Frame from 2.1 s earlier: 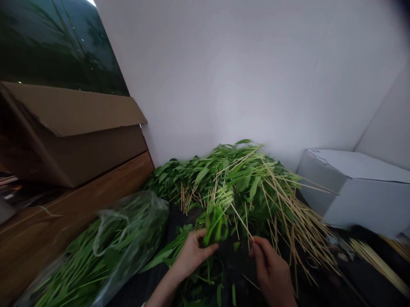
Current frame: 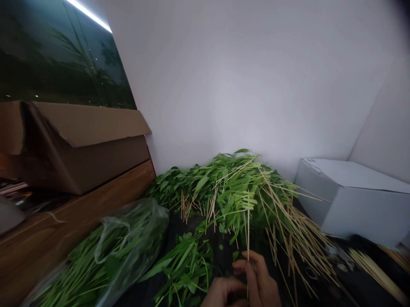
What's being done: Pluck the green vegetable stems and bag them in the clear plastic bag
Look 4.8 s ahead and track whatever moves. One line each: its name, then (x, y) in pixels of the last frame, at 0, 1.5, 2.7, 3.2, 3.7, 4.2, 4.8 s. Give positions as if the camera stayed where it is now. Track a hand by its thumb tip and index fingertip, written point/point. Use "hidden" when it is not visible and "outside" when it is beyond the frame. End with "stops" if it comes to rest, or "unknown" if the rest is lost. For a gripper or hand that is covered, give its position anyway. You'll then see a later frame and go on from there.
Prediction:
bamboo skewer: (250, 292) (250, 292) (245, 283) (238, 257) (236, 257) stops
leafy green stem: hidden hidden (211, 251) (212, 253) (215, 256) stops
left hand: outside/(255, 304) (195, 216)/(196, 217) (219, 241)/(221, 236) (219, 241)/(221, 238) (223, 245)/(224, 242) stops
right hand: (250, 264)/(243, 257) (250, 262)/(247, 268) (259, 286)/(249, 285) (244, 265)/(235, 258) (245, 268)/(233, 255) (245, 268)/(233, 256) (242, 271)/(231, 257)

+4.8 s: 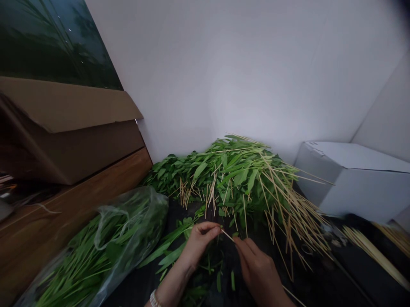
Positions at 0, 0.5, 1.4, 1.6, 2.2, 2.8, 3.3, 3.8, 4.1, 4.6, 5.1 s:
leafy green stem: (215, 241) (217, 245) (219, 248) (220, 248) (234, 255) (221, 251) (221, 251) (220, 254) (222, 252) hidden hidden
leafy green stem: hidden hidden hidden (199, 217) (199, 219) (211, 233) (210, 234) (213, 246) (217, 250) (222, 254) (219, 253)
left hand: (221, 229)/(221, 227) (228, 236)/(227, 238) (205, 215)/(209, 215) (196, 219)/(198, 214) (203, 216)/(203, 216) (216, 224)/(218, 225) (215, 223)/(216, 225) (223, 233)/(223, 237) (213, 223)/(217, 224) (197, 221)/(202, 216) (203, 218)/(205, 215)

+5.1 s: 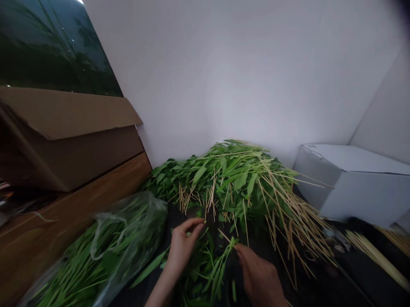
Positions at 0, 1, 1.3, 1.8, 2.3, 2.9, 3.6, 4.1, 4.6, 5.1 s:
leafy green stem: (201, 230) (210, 242) (212, 247) (231, 262) (223, 262) hidden hidden hidden hidden hidden
leafy green stem: hidden hidden hidden hidden (204, 231) (206, 239) (209, 244) stops
left hand: (203, 224)/(205, 220) (217, 233)/(215, 228) (217, 236)/(217, 238) (195, 221)/(197, 220) (202, 234)/(206, 229) (209, 231)/(210, 228) (214, 235)/(214, 234) (213, 233)/(213, 232) (212, 233)/(212, 232) (214, 237)/(215, 237)

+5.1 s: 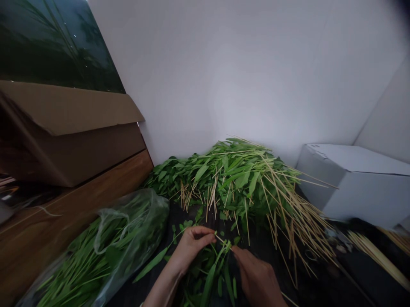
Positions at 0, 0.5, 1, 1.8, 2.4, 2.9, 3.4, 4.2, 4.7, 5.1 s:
bamboo skewer: (231, 248) (231, 251) (244, 238) (251, 235) (248, 235) (245, 239) (231, 249) stops
leafy green stem: (212, 244) (216, 257) (219, 262) (217, 246) (216, 245) (214, 243) hidden hidden hidden hidden
leafy green stem: hidden hidden hidden hidden hidden (200, 228) (210, 239) stops
left hand: (216, 235)/(216, 235) (224, 248)/(223, 246) (202, 230)/(205, 229) (192, 232)/(201, 224) (203, 242)/(210, 243) (202, 225)/(204, 224) (211, 227)/(212, 228) (213, 231)/(217, 227) (215, 232)/(219, 229) (214, 232)/(219, 234)
right hand: (244, 261)/(229, 249) (243, 261)/(228, 253) (252, 250)/(244, 246) (256, 245)/(249, 241) (255, 246)/(248, 244) (252, 250)/(243, 245) (241, 260)/(229, 256) stops

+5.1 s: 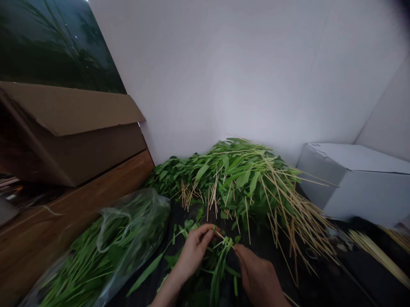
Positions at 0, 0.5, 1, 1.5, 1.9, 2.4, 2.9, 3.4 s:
bamboo skewer: (233, 246) (233, 249) (231, 248) (230, 252) (230, 249) (230, 252) (229, 253) (227, 239)
leafy green stem: (210, 239) (212, 241) (208, 240) (206, 246) (206, 244) (208, 250) (210, 255) hidden
left hand: (215, 230)/(220, 233) (215, 235)/(221, 231) (213, 230)/(216, 229) (214, 235)/(215, 238) (213, 233)/(216, 238) (215, 241)/(214, 240) (219, 250)/(219, 246) (197, 220)/(197, 220)
right hand: (241, 255)/(230, 252) (243, 259)/(233, 259) (241, 257)/(231, 257) (239, 260)/(230, 259) (239, 259)/(229, 258) (240, 262)/(229, 261) (241, 264)/(228, 260) (241, 252)/(234, 250)

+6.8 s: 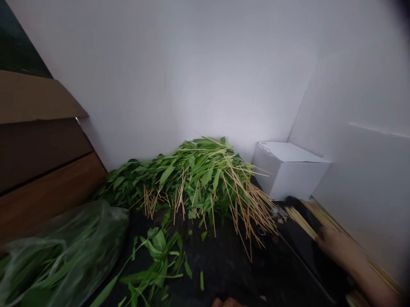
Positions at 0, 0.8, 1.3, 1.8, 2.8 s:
small bunch of bamboo skewers: hidden hidden (235, 266) (242, 283) (242, 283)
leafy green stem: hidden hidden (171, 253) (151, 227) (163, 245)

